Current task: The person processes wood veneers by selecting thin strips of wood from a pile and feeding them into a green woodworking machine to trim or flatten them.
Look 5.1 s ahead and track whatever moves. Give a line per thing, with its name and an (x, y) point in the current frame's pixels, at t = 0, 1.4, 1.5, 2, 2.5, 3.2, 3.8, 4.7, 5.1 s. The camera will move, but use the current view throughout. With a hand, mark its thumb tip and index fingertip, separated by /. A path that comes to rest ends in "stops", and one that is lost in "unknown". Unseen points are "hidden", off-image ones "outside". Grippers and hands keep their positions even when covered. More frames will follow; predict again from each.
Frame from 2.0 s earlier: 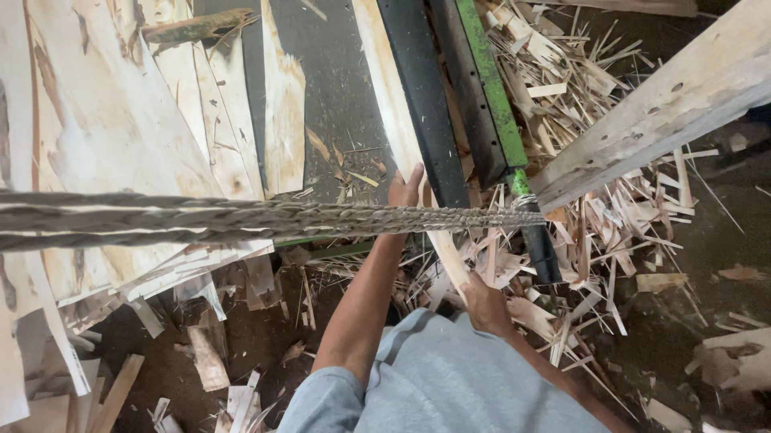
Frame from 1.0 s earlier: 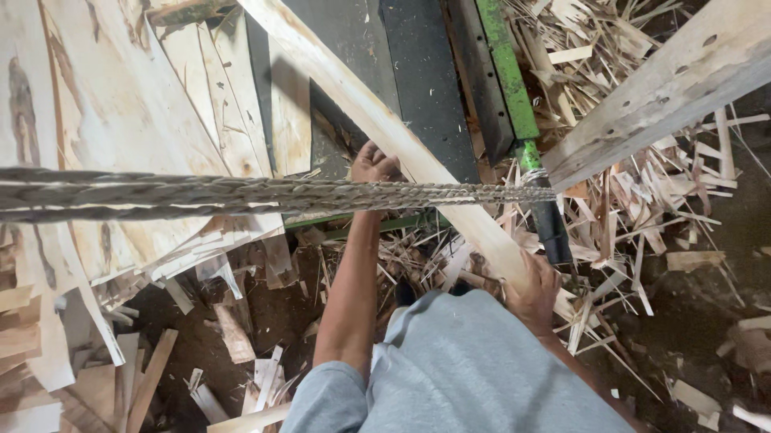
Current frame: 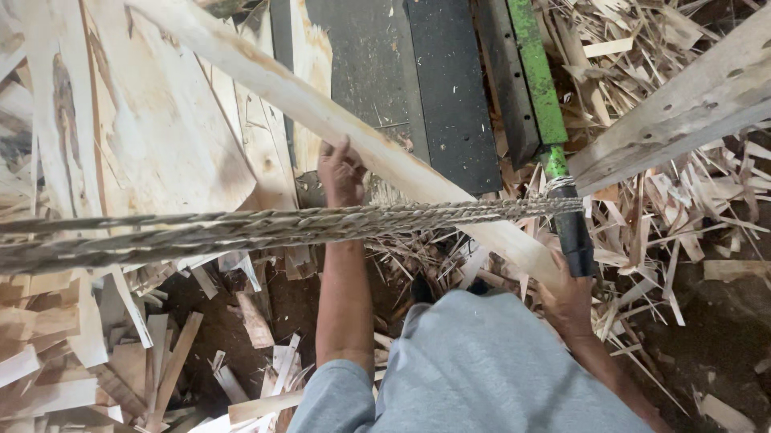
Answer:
long narrow veneer strip: (343, 130) (429, 142) (438, 141) (442, 140) (386, 153) (389, 168) (335, 221) hidden hidden
green cutter blade lever with black handle: (538, 78) (527, 87) (531, 84) (518, 97) (540, 76) (520, 58) stops
braided rope: (289, 229) (397, 275) (399, 272) (382, 287) (337, 281) (487, 258) stops
short rectangular veneer offcut: hidden hidden hidden hidden (604, 98) (604, 98) (604, 98) (604, 98) (579, 70)
left hand: (346, 136)/(341, 125) (400, 148)/(400, 147) (404, 150)/(405, 150) (404, 154)/(405, 153) (404, 156)/(397, 154) (403, 190)/(409, 193) (328, 232)/(322, 221) (467, 307)/(481, 288) (461, 304)/(469, 277)
right hand: (538, 285)/(556, 252) (543, 244)/(570, 197) (547, 244)/(571, 202) (539, 247)/(552, 227) (558, 232)/(569, 223) (492, 243)/(489, 239) (402, 242)/(400, 227) (514, 165)/(514, 167) (516, 136)/(517, 137)

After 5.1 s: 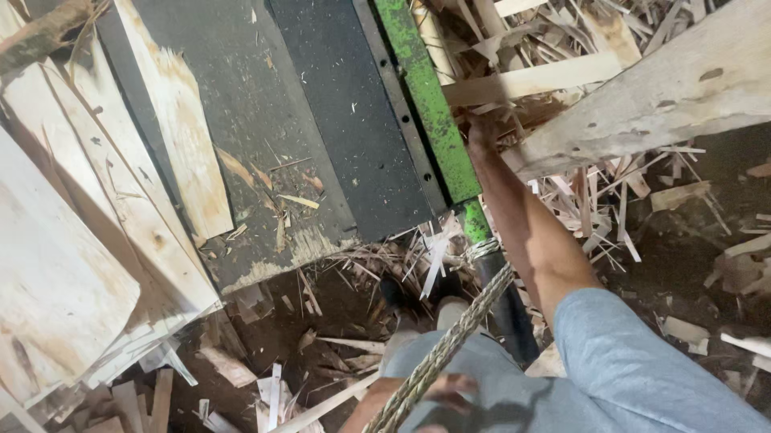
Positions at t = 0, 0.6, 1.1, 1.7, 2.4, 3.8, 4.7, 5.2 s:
pointed veneer piece: (178, 120) (178, 120) (178, 120) (177, 114) (349, 219) (391, 151) (403, 86) (402, 91)
green cutter blade lever with black handle: (431, 108) (431, 108) (431, 108) (431, 108) (431, 108) (467, 111) (461, 106) (457, 101)
braided rope: (443, 349) (443, 349) (443, 349) (443, 349) (443, 349) (279, 413) (413, 388) (415, 372)
left hand: (425, 421)/(431, 370) (388, 338)/(382, 325) (291, 279)/(268, 272) (251, 202)/(236, 205) (380, 307)/(358, 288) (412, 224)/(396, 198) (408, 150)/(384, 121) (405, 153)/(379, 123)
right hand: (466, 115)/(468, 113) (458, 207)/(456, 206) (468, 242)/(466, 245) (486, 280)/(486, 277) (417, 289)/(417, 277) (546, 340)/(550, 270) (522, 292)/(544, 240) (508, 286)/(524, 233)

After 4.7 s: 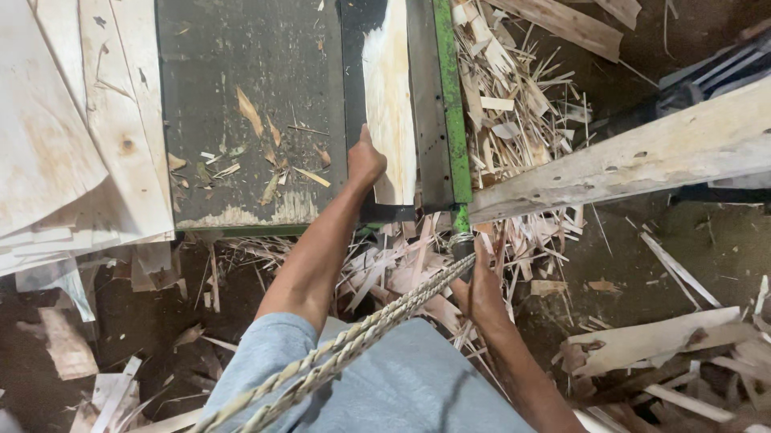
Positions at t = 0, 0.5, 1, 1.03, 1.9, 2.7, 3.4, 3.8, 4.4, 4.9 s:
pointed veneer piece: (390, 102) (391, 104) (390, 102) (390, 104) (399, 102) (393, 106) (369, 97) (371, 102) (341, 136) (385, 115)
green cutter blade lever with black handle: (453, 114) (441, 119) (447, 109) (449, 111) (458, 106) (442, 116) (452, 107) (457, 98) (466, 94) (460, 106)
braided rope: (343, 346) (336, 346) (268, 350) (269, 351) (344, 347) (363, 350) (324, 344) (293, 341) (371, 327) (365, 339)
left hand: (375, 154)/(362, 125) (375, 154)/(361, 123) (375, 154)/(366, 126) (375, 154)/(365, 126) (386, 156)/(374, 122) (384, 148)/(371, 119) (379, 171)/(350, 139) (359, 164)/(357, 159) (310, 192)/(302, 165) (379, 174)/(368, 140)
right hand: (453, 276)/(478, 236) (434, 280)/(455, 239) (444, 273)/(457, 242) (445, 272)/(457, 244) (453, 278)/(472, 246) (439, 271)/(454, 237) (448, 275)/(464, 247) (451, 275)/(468, 245) (458, 275)/(478, 241) (458, 275)/(476, 235)

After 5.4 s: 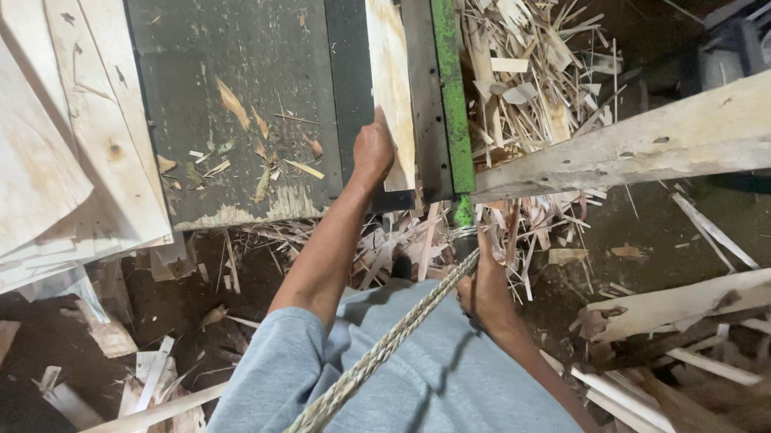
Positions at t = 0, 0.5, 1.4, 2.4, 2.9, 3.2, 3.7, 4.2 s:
pointed veneer piece: (392, 87) (394, 95) (387, 88) (336, 136) (342, 109) (336, 114) (312, 133) (303, 255)
green cutter blade lever with black handle: (453, 102) (460, 109) (437, 108) (457, 95) (471, 89) (427, 89) (441, 92) hidden
braided rope: (385, 346) (419, 344) (374, 336) (394, 343) (445, 351) (328, 324) (171, 273) (460, 11)
left hand: (382, 136)/(373, 108) (385, 136)/(377, 109) (390, 141)/(384, 121) (272, 155)/(285, 146) (278, 105)/(292, 99) (291, 109)/(299, 102) (289, 174)/(291, 163) (296, 311)/(296, 274)
right hand: (461, 269)/(471, 232) (462, 271)/(483, 224) (445, 263)/(456, 235) (472, 271)/(486, 220) (470, 277)/(503, 234) (427, 262)/(443, 241) (433, 265)/(472, 227) (352, 300)/(347, 299)

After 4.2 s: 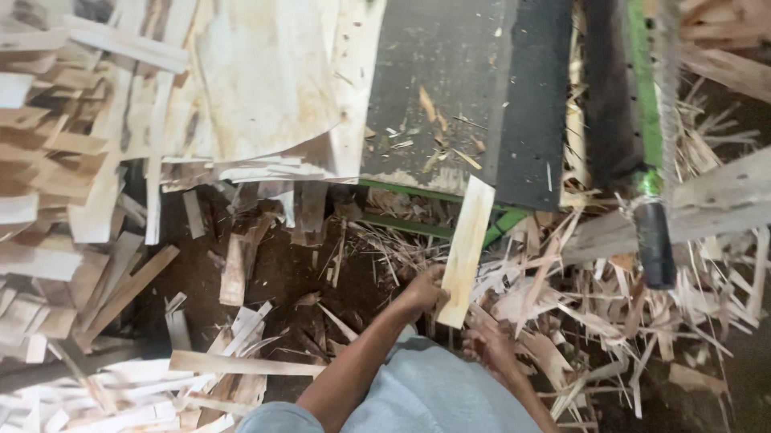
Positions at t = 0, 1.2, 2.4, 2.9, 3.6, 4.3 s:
wide veneer sheet: (265, 66) (265, 66) (277, 24) (268, 20) (286, 34) outside
left hand: (445, 296)/(450, 268) (245, 206)/(241, 199) (200, 165)/(175, 158) (199, 153)/(189, 150) (271, 145)/(283, 150) (310, 125)/(319, 131)
right hand: (483, 316)/(474, 318) (279, 193)/(288, 170) (354, 108)/(365, 106) (354, 95)/(367, 94) (369, 99)/(380, 101) (395, 122)/(411, 121)

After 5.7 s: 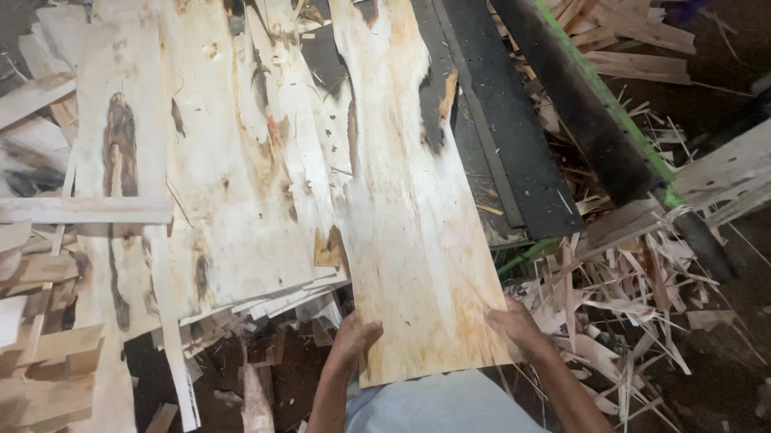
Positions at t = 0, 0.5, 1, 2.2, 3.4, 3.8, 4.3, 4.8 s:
wide veneer sheet: (407, 198) (426, 215) (426, 217) (499, 156) (524, 170) (531, 187) stops
left hand: (378, 323)/(378, 313) (395, 345)/(394, 330) (388, 337)/(384, 330) (485, 295)/(504, 285) (508, 258)/(496, 256) (492, 248)/(486, 249) (491, 246)/(482, 242) (501, 255)/(488, 251)
right hand: (485, 309)/(479, 301) (491, 332)/(485, 317) (497, 333)/(494, 326) (575, 267)/(591, 242) (617, 234)/(612, 221) (598, 232)/(595, 231) (596, 233)/(592, 232) (623, 241)/(619, 225)

